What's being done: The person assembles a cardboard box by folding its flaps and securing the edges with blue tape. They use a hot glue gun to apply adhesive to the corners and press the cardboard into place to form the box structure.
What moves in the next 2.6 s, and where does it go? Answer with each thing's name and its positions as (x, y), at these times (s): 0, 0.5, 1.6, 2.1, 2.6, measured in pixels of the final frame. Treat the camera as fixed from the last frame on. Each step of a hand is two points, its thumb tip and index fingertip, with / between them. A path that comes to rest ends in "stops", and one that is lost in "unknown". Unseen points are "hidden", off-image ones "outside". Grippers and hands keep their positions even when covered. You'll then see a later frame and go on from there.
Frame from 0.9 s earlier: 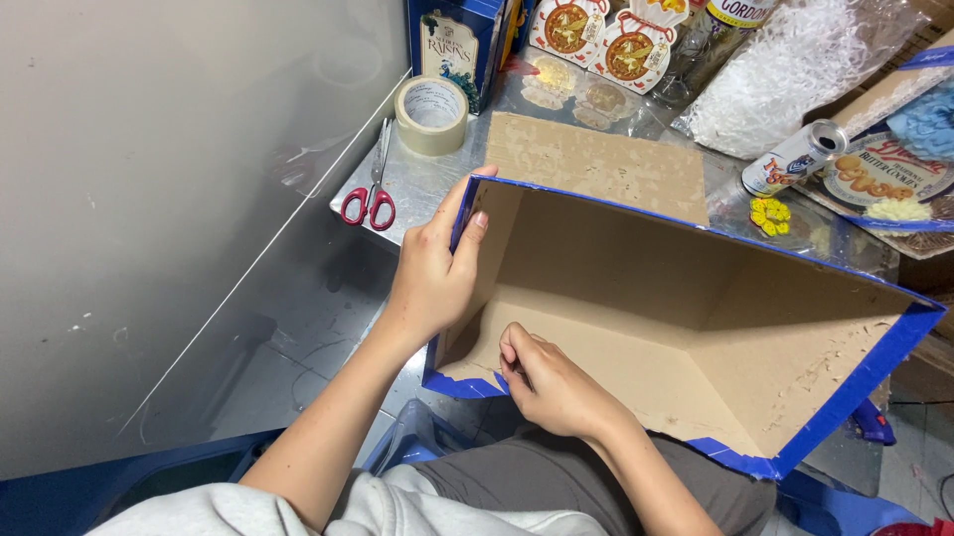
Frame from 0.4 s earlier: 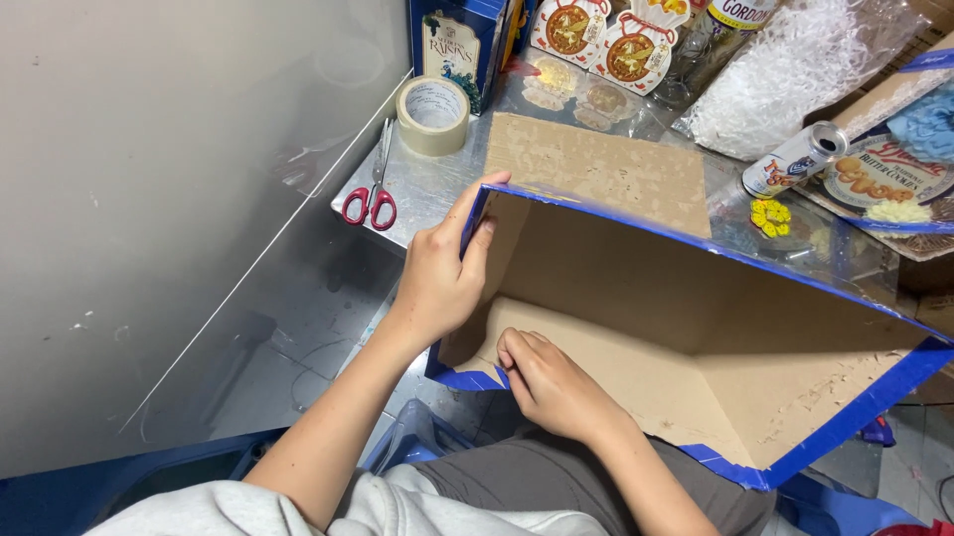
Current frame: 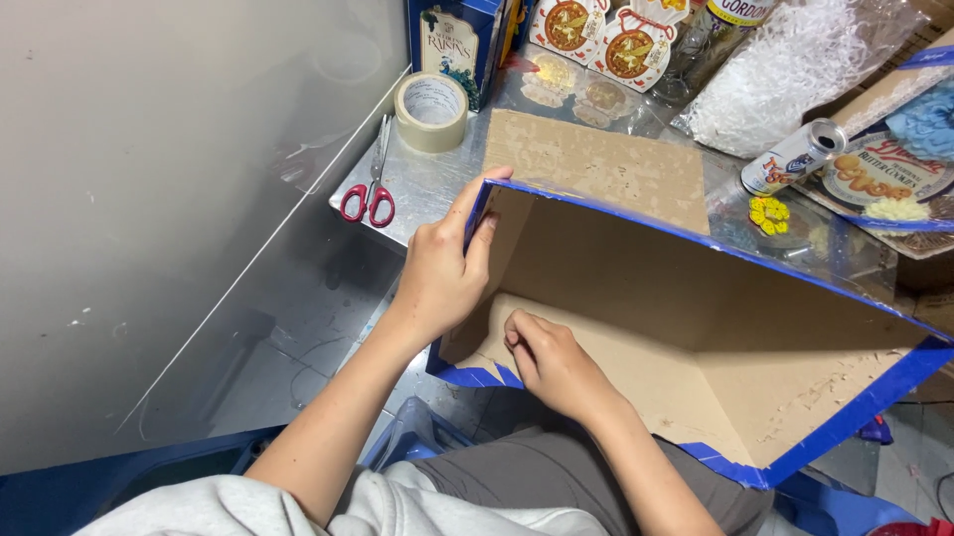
left hand: (490, 218)/(506, 168) (486, 213)/(502, 166) (492, 218)/(508, 172) (491, 201)/(492, 163) (494, 196)/(492, 159)
right hand: (520, 345)/(517, 349) (510, 366)/(500, 358) (505, 368)/(513, 373) (513, 364)/(519, 366) (521, 355)/(532, 350)

